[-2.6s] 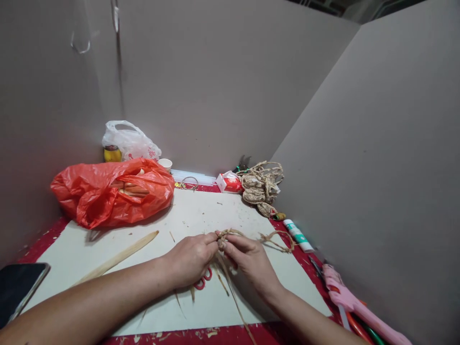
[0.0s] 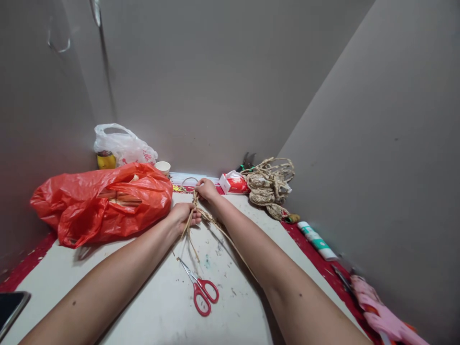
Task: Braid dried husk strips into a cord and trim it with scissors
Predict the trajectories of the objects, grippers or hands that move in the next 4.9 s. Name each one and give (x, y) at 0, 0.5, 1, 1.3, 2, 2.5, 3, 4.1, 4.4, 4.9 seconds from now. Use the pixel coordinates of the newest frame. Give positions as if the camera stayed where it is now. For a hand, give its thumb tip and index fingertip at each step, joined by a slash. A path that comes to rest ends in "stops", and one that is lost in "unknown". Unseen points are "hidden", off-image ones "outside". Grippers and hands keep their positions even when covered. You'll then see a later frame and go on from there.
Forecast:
braided husk cord with loose strips: (196, 205) (196, 209) (199, 214) (199, 214) (199, 214) (197, 209) (196, 207) (201, 208) stops
left hand: (196, 208)/(197, 206) (196, 214)/(197, 212) (195, 214)/(194, 212) (195, 211)/(193, 211) (198, 213)/(197, 212) (198, 214)/(198, 213) (197, 213)/(196, 215) (213, 232)/(208, 235) (200, 210)/(200, 216) (202, 213)/(199, 219)
right hand: (192, 186)/(194, 185) (199, 195)/(201, 197) (207, 228)/(206, 228) (214, 250)/(218, 241) (260, 228)/(253, 215) (195, 216)/(201, 222) (195, 216)/(199, 219) (199, 215)/(204, 217) (199, 213)/(205, 216) (202, 218)/(207, 223)

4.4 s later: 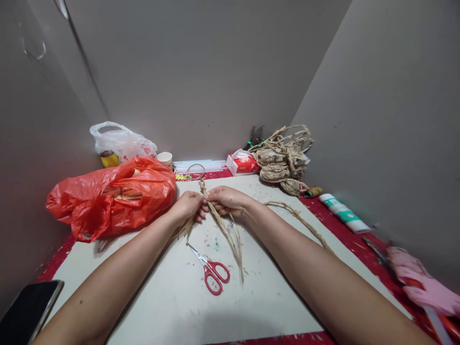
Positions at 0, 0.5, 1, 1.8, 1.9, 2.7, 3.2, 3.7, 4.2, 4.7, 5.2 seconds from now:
left hand: (204, 197)/(205, 202) (207, 199)/(204, 205) (207, 199)/(204, 205) (206, 199)/(199, 201) (205, 200)/(198, 201) (206, 209)/(206, 212) (199, 192)/(201, 200) (206, 200)/(204, 207) (207, 202)/(203, 205) (207, 202)/(198, 203) (207, 200)/(203, 204)
right hand: (202, 200)/(209, 202) (208, 204)/(213, 208) (208, 200)/(210, 208) (208, 189)/(212, 199) (202, 195)/(206, 205) (200, 199)/(210, 203) (205, 199)/(208, 202) (207, 206)/(209, 211) (211, 204)/(215, 211) (208, 208)/(211, 214) (207, 186)/(216, 198)

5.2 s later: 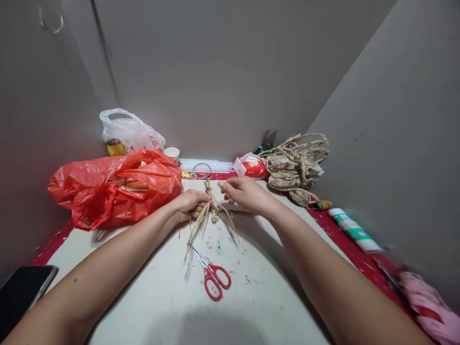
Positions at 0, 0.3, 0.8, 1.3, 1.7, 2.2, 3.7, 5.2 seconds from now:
left hand: (213, 199)/(209, 202) (215, 201)/(211, 204) (207, 203)/(201, 210) (215, 189)/(212, 199) (213, 196)/(211, 207) (212, 203)/(210, 206) (208, 204)/(205, 213) (213, 204)/(210, 211)
right hand: (216, 185)/(223, 198) (205, 196)/(214, 207) (207, 201)/(213, 205) (210, 197)/(219, 199) (209, 201)/(212, 207) (214, 207)/(219, 213) (207, 203)/(217, 209) (217, 207)/(219, 214)

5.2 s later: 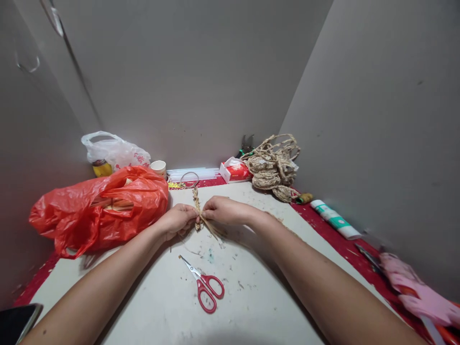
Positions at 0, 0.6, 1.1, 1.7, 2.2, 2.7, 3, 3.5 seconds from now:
left hand: (200, 214)/(198, 221) (201, 215)/(194, 220) (202, 211)/(199, 218) (193, 213)/(188, 221) (209, 246)/(203, 253) (196, 212)/(196, 223) (197, 220)/(192, 224) (196, 222)/(191, 225)
right hand: (205, 216)/(208, 223) (196, 235)/(195, 239) (189, 207)/(201, 219) (191, 216)/(201, 220) (191, 215)/(201, 219) (190, 219)/(197, 224) (195, 224)/(202, 228) (199, 223)/(200, 232)

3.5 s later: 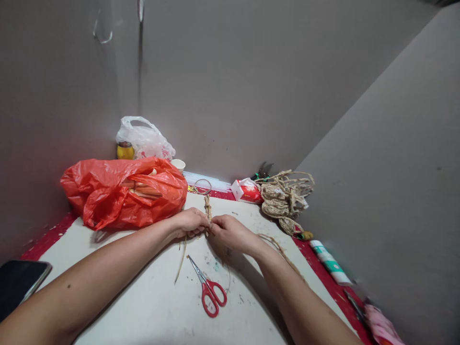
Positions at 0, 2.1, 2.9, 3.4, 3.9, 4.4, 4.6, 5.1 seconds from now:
braided husk cord with loose strips: (208, 215) (211, 216) (214, 220) stops
left hand: (213, 227)/(207, 227) (233, 250)/(230, 256) (216, 225)/(215, 234) (216, 227)/(215, 233) (217, 229)/(211, 230) (219, 228)/(218, 230) (220, 228)/(220, 233) (218, 231)/(212, 238)

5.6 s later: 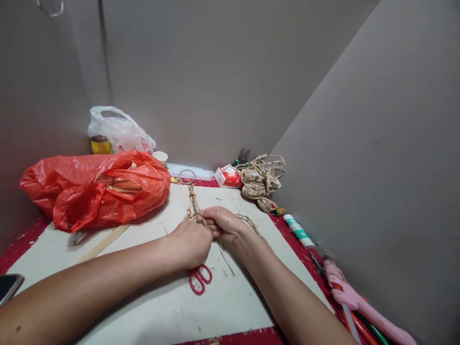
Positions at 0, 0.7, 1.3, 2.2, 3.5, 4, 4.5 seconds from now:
right hand: (200, 215)/(208, 220) (200, 216)/(202, 223) (201, 218)/(204, 228) (200, 206)/(206, 222) (196, 216)/(198, 222) (200, 214)/(202, 222) (196, 219)/(206, 225)

